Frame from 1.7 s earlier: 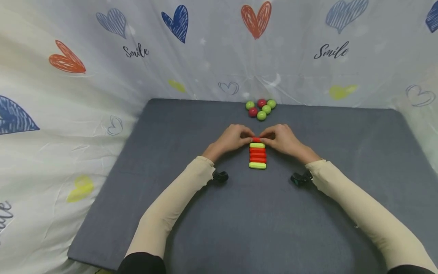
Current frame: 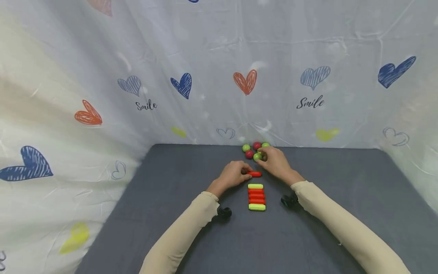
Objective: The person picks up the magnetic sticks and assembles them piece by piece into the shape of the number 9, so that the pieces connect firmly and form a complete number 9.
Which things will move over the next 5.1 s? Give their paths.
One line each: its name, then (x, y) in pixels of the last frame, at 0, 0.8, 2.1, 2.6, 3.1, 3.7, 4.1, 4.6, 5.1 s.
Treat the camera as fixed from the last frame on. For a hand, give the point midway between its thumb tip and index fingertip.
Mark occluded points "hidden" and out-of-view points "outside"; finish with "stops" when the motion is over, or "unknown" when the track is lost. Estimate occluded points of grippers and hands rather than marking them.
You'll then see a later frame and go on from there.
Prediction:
green magnetic ball: (258, 157) (262, 159) (265, 166) stops
red magnetic ball: (249, 154) (249, 154) (249, 154) (250, 154) (249, 155) (243, 160) (244, 165) stops
left hand: (251, 175) (250, 171) (252, 167) (247, 157) (251, 156) (244, 160) (244, 166) stops
right hand: (255, 157) (259, 159) (263, 167) stops

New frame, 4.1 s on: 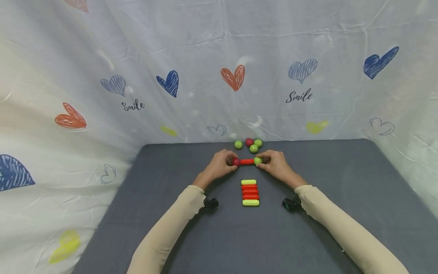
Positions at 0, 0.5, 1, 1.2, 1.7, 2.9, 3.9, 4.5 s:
yellow-green magnetic stick: (248, 182) (248, 182) (248, 182) (248, 182) (251, 181) (235, 174) stops
left hand: (236, 163) (237, 164) (234, 163) (239, 170) (250, 181) (234, 172) stops

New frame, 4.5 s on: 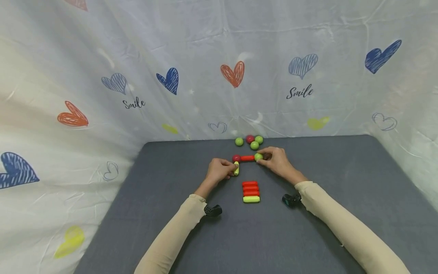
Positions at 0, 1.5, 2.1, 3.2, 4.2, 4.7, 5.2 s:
green magnetic ball: (259, 140) (265, 140) (272, 153) (242, 171) stops
right hand: (256, 158) (262, 141) (271, 154) (240, 172) (241, 170) (242, 170) (246, 178)

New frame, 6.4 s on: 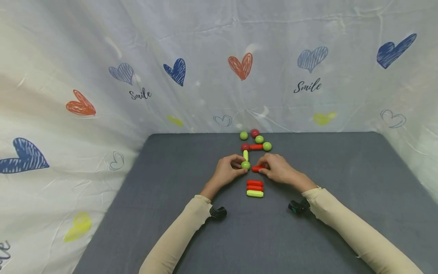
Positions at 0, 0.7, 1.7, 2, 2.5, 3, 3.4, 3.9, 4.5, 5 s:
red magnetic stick: (255, 183) (255, 183) (255, 183) (255, 183) (255, 183) (254, 183) (256, 182) (265, 179) (274, 163) (269, 156)
left hand: (245, 166) (245, 166) (246, 145) stops
right hand: (256, 170) (254, 167) (254, 167) (254, 167) (246, 183) (249, 184) (251, 185) (261, 180) (271, 161) (267, 155)

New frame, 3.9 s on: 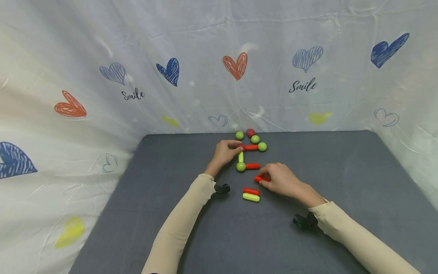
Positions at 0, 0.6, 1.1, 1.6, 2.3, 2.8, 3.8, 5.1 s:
red magnetic stick: (261, 180) (269, 163) (265, 156) (264, 157) stops
green magnetic ball: (255, 139) (255, 139) (255, 139) (255, 139) (255, 139) (255, 139) (255, 139) (275, 147)
left hand: (241, 146) (241, 146) (241, 146) (241, 146) (240, 146) (239, 158) (239, 169) (236, 168)
right hand: (257, 181) (267, 161) (263, 155) (263, 156) (262, 156) (262, 157) (259, 137) (273, 146)

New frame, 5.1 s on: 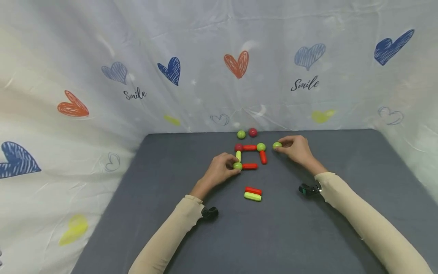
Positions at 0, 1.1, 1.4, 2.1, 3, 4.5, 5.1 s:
green magnetic ball: (277, 146) (264, 169) stops
right hand: (275, 145) (262, 170) (261, 170) (261, 172) (261, 171) (261, 158) (263, 156)

